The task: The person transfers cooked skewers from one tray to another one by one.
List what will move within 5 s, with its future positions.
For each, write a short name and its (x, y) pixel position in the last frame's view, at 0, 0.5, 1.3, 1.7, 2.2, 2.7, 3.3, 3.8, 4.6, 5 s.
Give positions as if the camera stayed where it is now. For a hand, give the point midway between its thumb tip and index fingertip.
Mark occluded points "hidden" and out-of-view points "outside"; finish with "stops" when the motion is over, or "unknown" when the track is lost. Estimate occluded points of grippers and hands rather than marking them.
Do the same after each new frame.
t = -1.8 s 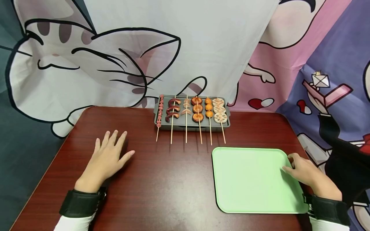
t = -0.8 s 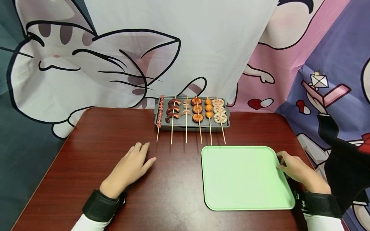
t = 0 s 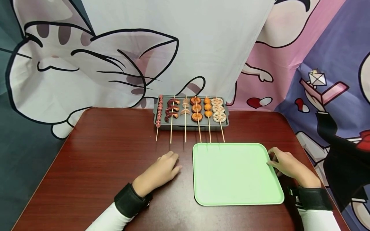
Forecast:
light green plastic tray: (235, 173) (229, 171) (222, 169) (219, 168) (212, 167) (203, 166) (196, 165) (192, 163) stops
left hand: (175, 163) (183, 160) (179, 157) (176, 156) (170, 155) (162, 154) (155, 152) (152, 151) stops
right hand: (264, 160) (258, 159) (250, 157) (247, 157) (242, 158) (235, 157) (228, 155) (224, 153) (223, 151) (223, 142)

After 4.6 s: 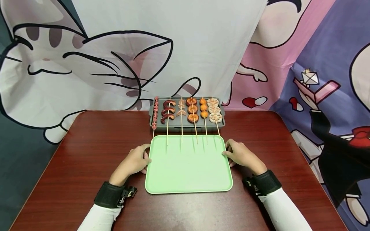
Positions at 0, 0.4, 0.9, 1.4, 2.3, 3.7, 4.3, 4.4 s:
lotus root slice skewer: (216, 118) (216, 118) (216, 118) (216, 118) (216, 118) (218, 122) (219, 129) (219, 130)
right hand: (219, 151) (220, 142) (216, 138) (215, 135) (212, 135) (215, 143) (216, 152) (216, 154)

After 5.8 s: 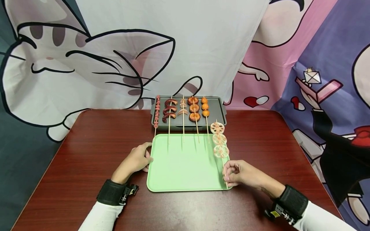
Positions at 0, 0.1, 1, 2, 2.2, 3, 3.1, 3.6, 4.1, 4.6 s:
lotus root slice skewer: (221, 151) (221, 153) (222, 163) stops
right hand: (220, 179) (220, 180) (223, 190) (224, 190) (224, 189) (225, 178) (224, 174) (218, 153) (210, 137) (206, 134)

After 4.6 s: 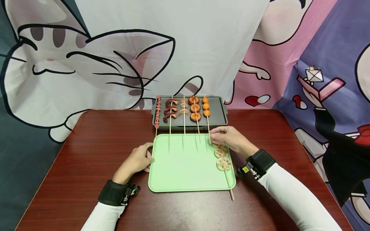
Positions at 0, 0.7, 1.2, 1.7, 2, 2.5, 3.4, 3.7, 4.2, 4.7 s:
orange fish ball skewer: (207, 114) (207, 114) (207, 114) (208, 115) (207, 115) (209, 117) (212, 125) (213, 129) (213, 135) (215, 144)
right hand: (207, 134) (204, 133) (204, 133) (205, 134) (206, 134) (208, 138) (211, 151) (212, 156) (214, 164) (215, 173)

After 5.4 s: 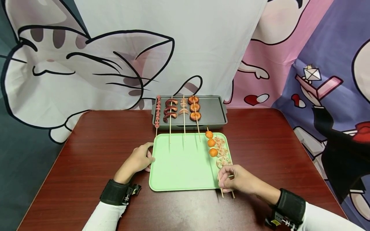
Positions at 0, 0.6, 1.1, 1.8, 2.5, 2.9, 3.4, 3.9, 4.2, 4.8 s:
right hand: (215, 184) (215, 186) (214, 186) (214, 187) (212, 165) (207, 143) (200, 135) (196, 132) stops

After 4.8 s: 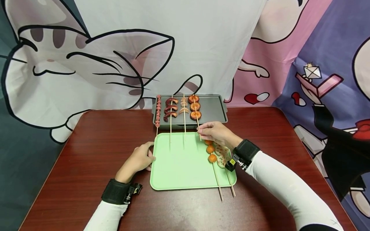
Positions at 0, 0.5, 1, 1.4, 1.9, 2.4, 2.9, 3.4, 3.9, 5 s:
brown mushroom skewer: (197, 115) (196, 115) (197, 115) (198, 115) (201, 117) (200, 126) (202, 133) (204, 141) (204, 148) (202, 157)
right hand: (194, 130) (194, 130) (195, 131) (196, 131) (200, 135) (199, 146) (201, 156) (203, 166) (204, 174) (202, 181)

